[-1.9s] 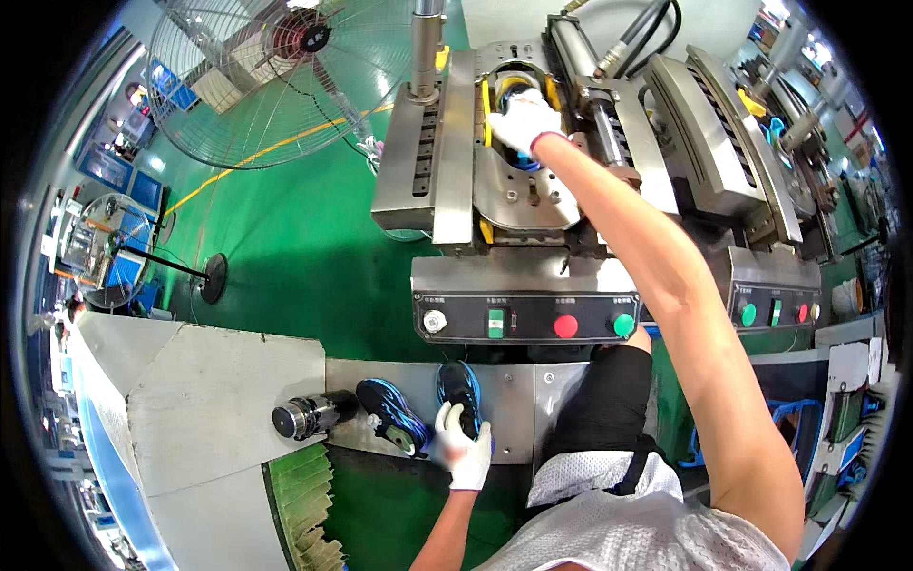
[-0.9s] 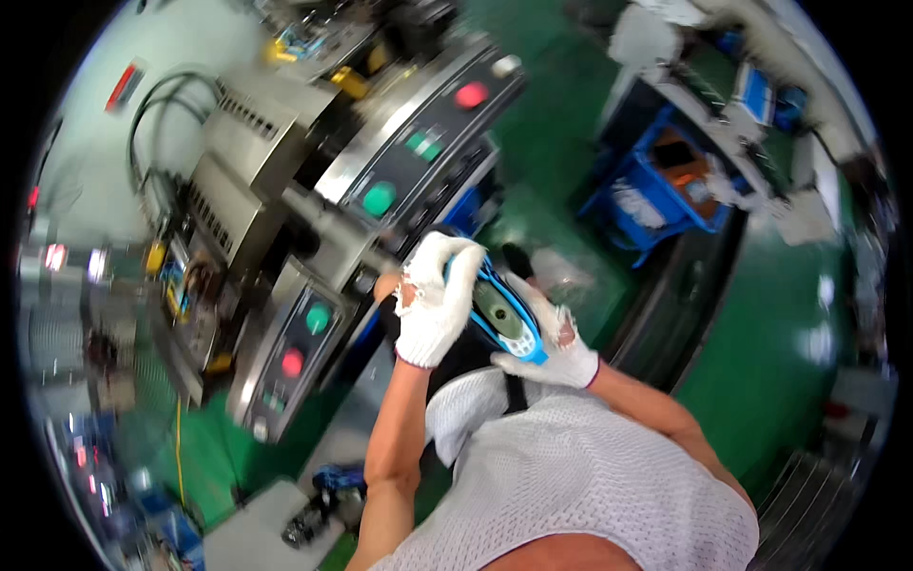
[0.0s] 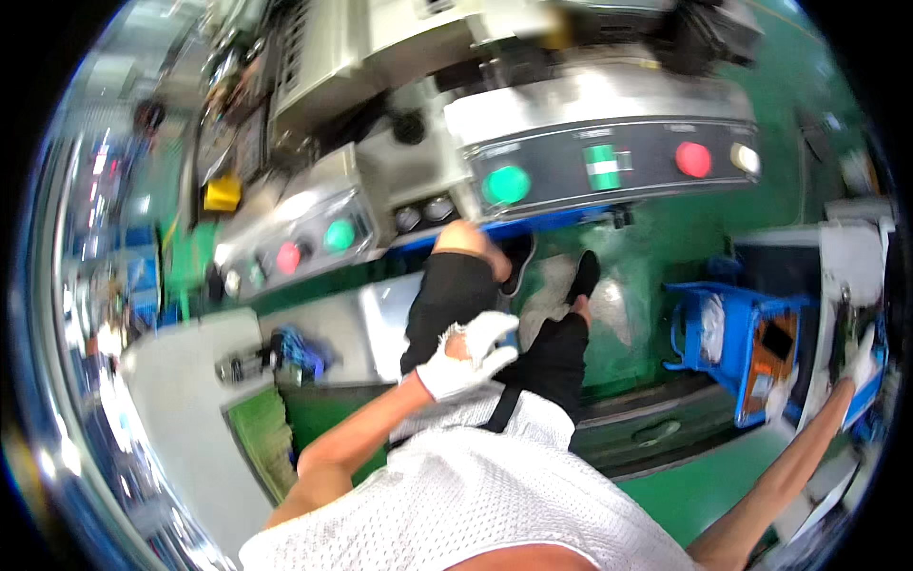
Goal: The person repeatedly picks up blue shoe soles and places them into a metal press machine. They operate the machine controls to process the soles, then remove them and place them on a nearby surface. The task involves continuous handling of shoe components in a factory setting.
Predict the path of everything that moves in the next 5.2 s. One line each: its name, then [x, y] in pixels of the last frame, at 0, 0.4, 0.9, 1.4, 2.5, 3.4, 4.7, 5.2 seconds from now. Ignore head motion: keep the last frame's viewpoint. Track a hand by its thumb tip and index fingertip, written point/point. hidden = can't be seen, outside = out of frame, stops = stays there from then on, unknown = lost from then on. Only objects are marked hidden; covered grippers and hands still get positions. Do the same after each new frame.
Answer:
black and blue sneaker: outside outside outside outside outside outside [444, 319] [681, 388]
black and blue sneaker: hidden [306, 510] [334, 499] [336, 499] [551, 323] [675, 242] outside outside
left hand: [511, 354]/[514, 326] [336, 400]/[327, 394] [332, 509]/[334, 521] [328, 509]/[329, 513] [549, 128]/[540, 41] outside [446, 317]/[462, 294] [658, 468]/[705, 465]
right hand: [870, 327]/[862, 332] [614, 297]/[631, 277] [645, 235]/[650, 216] [677, 244]/[681, 213] [565, 348]/[596, 307] [672, 303]/[681, 300] [488, 211]/[515, 149] [596, 421]/[672, 409]

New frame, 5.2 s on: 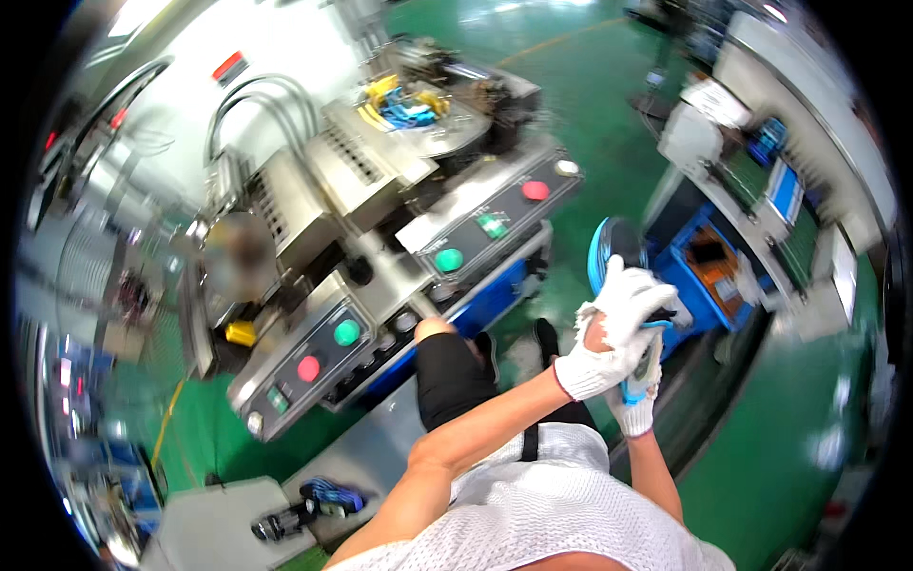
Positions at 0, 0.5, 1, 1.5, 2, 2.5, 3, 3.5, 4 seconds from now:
black and blue sneaker: [223, 238] [223, 238] [223, 238] [223, 238] [223, 238] [223, 238] [223, 238] [253, 267] [224, 275]
black and blue sneaker: [625, 293] [809, 237] hidden hidden hidden hidden hidden hidden hidden
black and blue sneaker: hidden hidden outside outside outside outside [373, 492] [434, 347] [457, 331]
left hand: [648, 331]/[663, 289] [599, 377]/[611, 352] [500, 388]/[497, 377] [395, 550]/[393, 550] outside outside [375, 501]/[360, 474] [257, 266]/[230, 263] [219, 264]/[197, 265]
right hand: [601, 375]/[645, 324] [806, 245]/[807, 258] unknown

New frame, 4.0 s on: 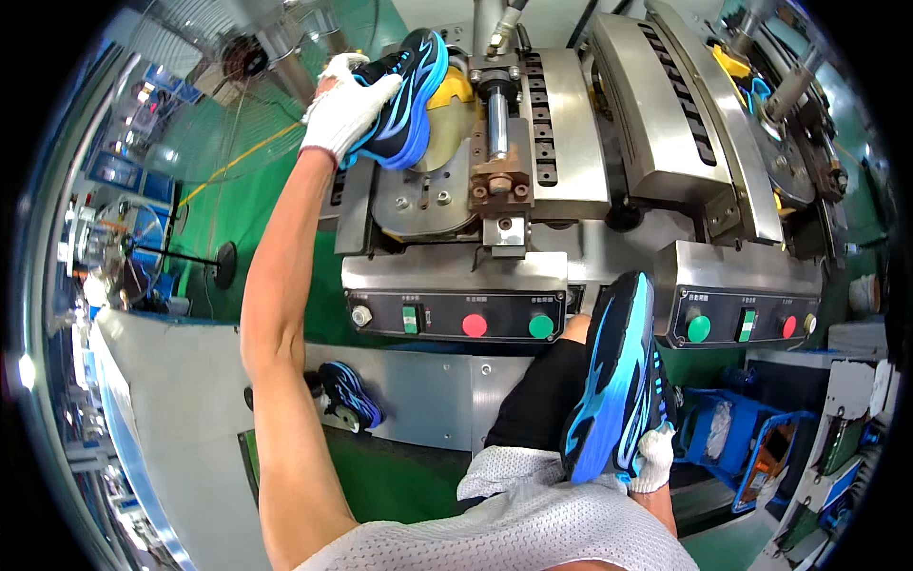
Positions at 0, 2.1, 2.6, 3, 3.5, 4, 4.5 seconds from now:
black and blue sneaker: [395, 103] [517, 451] [819, 490] [864, 442] hidden hidden hidden
black and blue sneaker: [616, 378] [422, 67] stops
left hand: [395, 83]/[355, 63] [508, 418]/[506, 416] [716, 520]/[762, 508] [628, 469]/[644, 447] [476, 424]/[472, 412] [330, 542]/[318, 544] [309, 546]/[305, 549]
right hand: [634, 426]/[641, 417] [524, 488]/[545, 415] [800, 488]/[807, 489] [846, 438]/[851, 445] [690, 402]/[705, 387] [695, 347]/[702, 317] [751, 371]/[758, 355]

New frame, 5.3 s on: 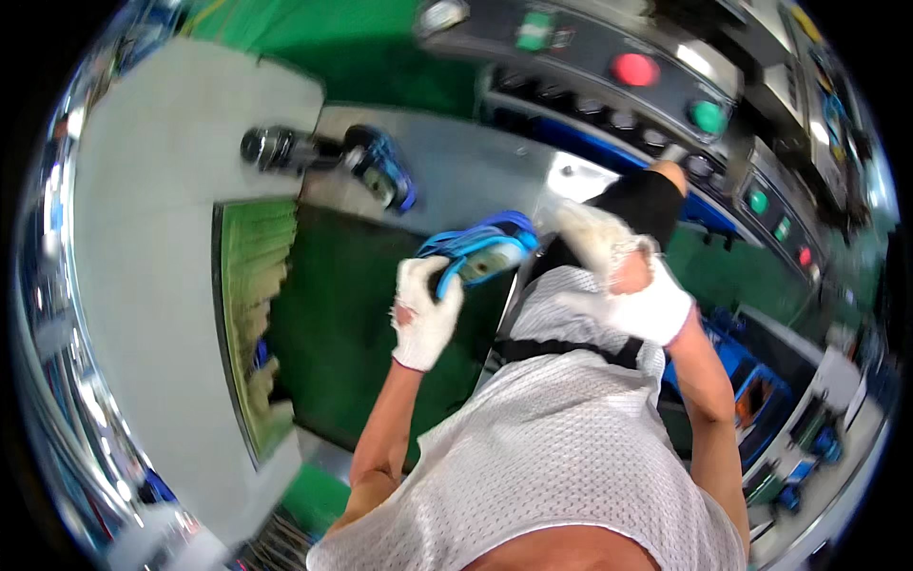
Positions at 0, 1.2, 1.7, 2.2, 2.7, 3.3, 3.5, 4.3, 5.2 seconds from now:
black and blue sneaker: hidden [798, 80] [789, 224] [696, 196] [671, 223] [771, 379] [770, 472] hidden hidden
black and blue sneaker: [478, 251] [774, 314] [872, 202] [820, 100] hidden hidden hidden hidden hidden
black and blue sneaker: [261, 353] [261, 353] [261, 353] [261, 353] [261, 353] [261, 353] [261, 353] [261, 353] [276, 287]
right hand: [572, 278]/[572, 216] [734, 346]/[723, 357] [861, 215]/[856, 214] [805, 79]/[819, 95] [744, 170]/[784, 156] [711, 380]/[755, 396] [753, 464]/[756, 470] [776, 454]/[774, 463] [761, 303]/[763, 280]

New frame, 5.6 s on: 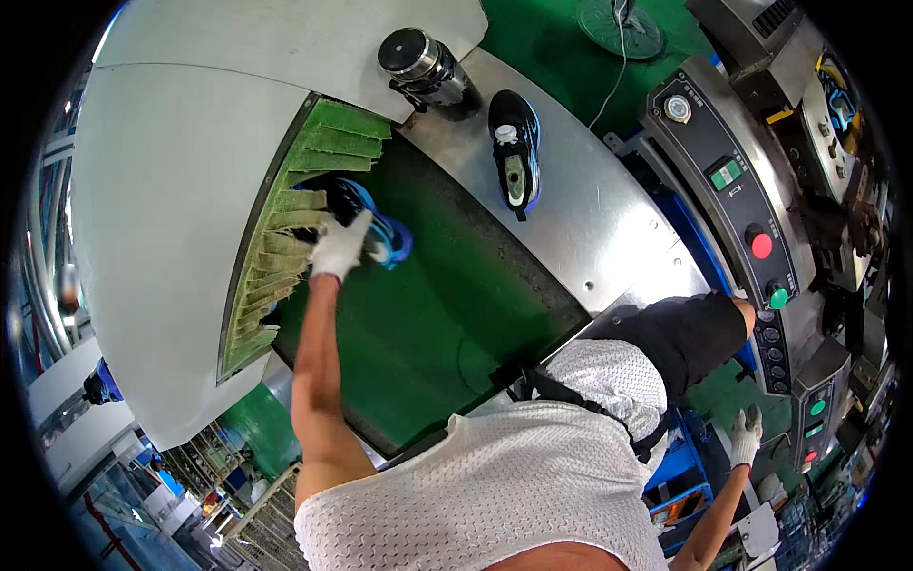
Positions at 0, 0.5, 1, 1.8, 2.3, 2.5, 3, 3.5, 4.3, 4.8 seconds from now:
black and blue sneaker: [837, 100] [837, 100] [837, 100] [826, 72] [627, 168] [584, 200] [578, 196] [589, 217] [731, 472] outside
black and blue sneaker: [364, 221] [417, 250] [793, 432] [742, 393] [877, 317] hidden [823, 100] hidden hidden hidden
left hand: [370, 218]/[338, 220] [397, 235]/[386, 225] [743, 349]/[767, 313] unknown
right hand: [743, 413]/[753, 406] [580, 343]/[594, 287] [672, 351]/[699, 307] [701, 432]/[708, 427] [842, 333]/[846, 321] unknown

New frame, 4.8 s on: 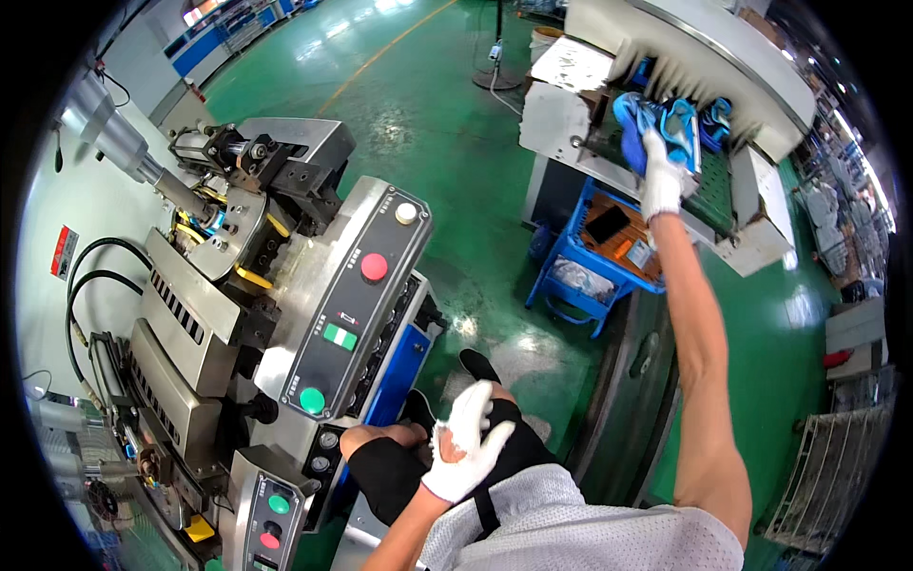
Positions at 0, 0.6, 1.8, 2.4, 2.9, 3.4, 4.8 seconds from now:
black and blue sneaker: [656, 131] hidden hidden [634, 88] stops
black and blue sneaker: [211, 221] [211, 221] [211, 221] [211, 221] [211, 221] [247, 244] [368, 508]
black and blue sneaker: outside outside outside outside [394, 485] [473, 350] [210, 262]
left hand: [501, 430]/[481, 388] [417, 496]/[408, 487] outside outside [319, 467]/[277, 440] [225, 224]/[214, 219] [387, 516]/[385, 498]
right hand: [637, 133]/[652, 135] [566, 193]/[574, 185] [447, 289]/[441, 274] outside [412, 488]/[399, 440] [505, 391]/[522, 385] [218, 263]/[226, 229]

